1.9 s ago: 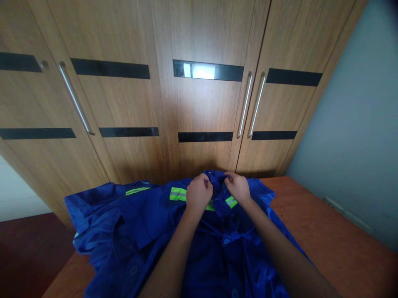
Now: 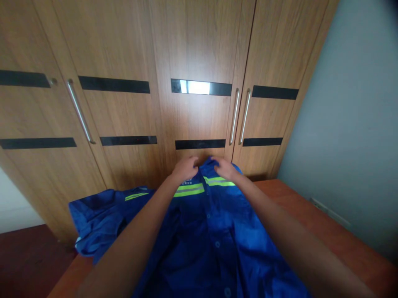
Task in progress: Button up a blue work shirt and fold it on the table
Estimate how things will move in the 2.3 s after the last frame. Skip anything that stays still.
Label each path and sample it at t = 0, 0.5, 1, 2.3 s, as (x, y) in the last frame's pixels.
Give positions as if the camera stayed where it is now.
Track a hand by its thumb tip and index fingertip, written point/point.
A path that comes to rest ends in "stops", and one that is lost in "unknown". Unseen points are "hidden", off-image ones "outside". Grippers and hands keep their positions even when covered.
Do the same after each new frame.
blue work shirt with reflective stripe: (213, 233) (211, 242) (210, 244) (215, 241)
left hand: (198, 169)/(200, 162) (182, 220)/(189, 213) (166, 220)/(172, 215) (157, 185)/(154, 192)
right hand: (217, 167)/(210, 160) (207, 225)/(199, 214) (220, 242)/(213, 232) (255, 195)/(252, 201)

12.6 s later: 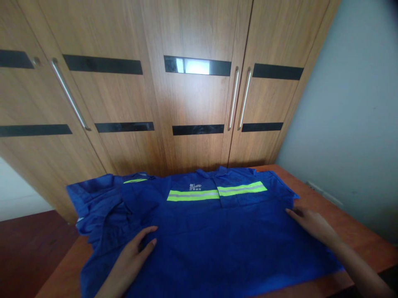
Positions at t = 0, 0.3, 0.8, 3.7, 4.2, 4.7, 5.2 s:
left hand: (156, 237)/(158, 228) (152, 235)/(156, 221) (162, 240)/(165, 222) (204, 255)/(211, 229) (204, 254)/(211, 229) (205, 254)/(212, 229) (192, 239)/(200, 225)
right hand: (289, 210)/(293, 213) (292, 205)/(291, 204) (276, 215)/(278, 204) (291, 180)/(288, 182) (293, 186)/(287, 186) (260, 217)/(255, 203) (258, 210)/(255, 197)

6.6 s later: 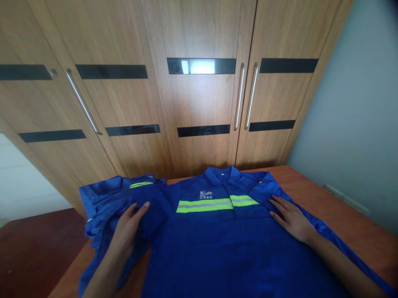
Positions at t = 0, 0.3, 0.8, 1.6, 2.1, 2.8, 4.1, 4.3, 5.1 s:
blue work shirt with reflective stripe: (235, 247) (236, 247) (237, 248) (236, 241) (236, 241) (237, 236) (258, 256) (248, 265) (241, 237)
left hand: (151, 205)/(149, 201) (173, 211)/(171, 193) (200, 218)/(202, 205) (197, 203)/(193, 190) (206, 185)/(205, 176) (209, 172)/(206, 171) (203, 252)/(210, 252) outside (192, 252)/(203, 252)
right hand: (272, 215)/(269, 202) (272, 215)/(269, 201) (269, 209)/(268, 201) (261, 191)/(262, 182) (244, 178)/(244, 172) (231, 168)/(232, 169) (313, 221)/(303, 214) (321, 277)/(301, 262) (291, 232)/(278, 223)

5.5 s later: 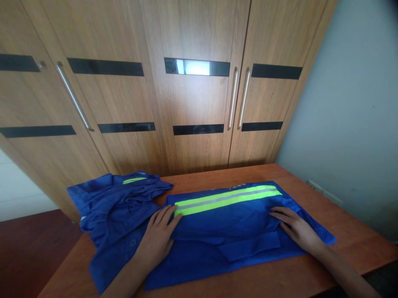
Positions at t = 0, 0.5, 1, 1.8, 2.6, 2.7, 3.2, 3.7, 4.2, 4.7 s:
blue work shirt with reflective stripe: (233, 228) (231, 216) (230, 215) (231, 213) (232, 214) (232, 214) (232, 214) (232, 214) (233, 215) hidden
left hand: (164, 237)/(182, 217) (176, 221)/(189, 206) (174, 215)/(185, 210) (212, 222)/(217, 223) (242, 263)/(244, 232) (244, 270)/(243, 234) (233, 214)/(228, 197) (208, 211)/(203, 196) (198, 210)/(193, 197) (254, 232)/(247, 211)
right hand: (279, 222)/(269, 215) (276, 212)/(266, 206) (280, 215)/(269, 210) (274, 215)/(264, 213) (248, 230)/(239, 213) (247, 229)/(239, 213) (233, 203)/(229, 192) (260, 191)/(261, 183) (272, 190)/(274, 182) unknown

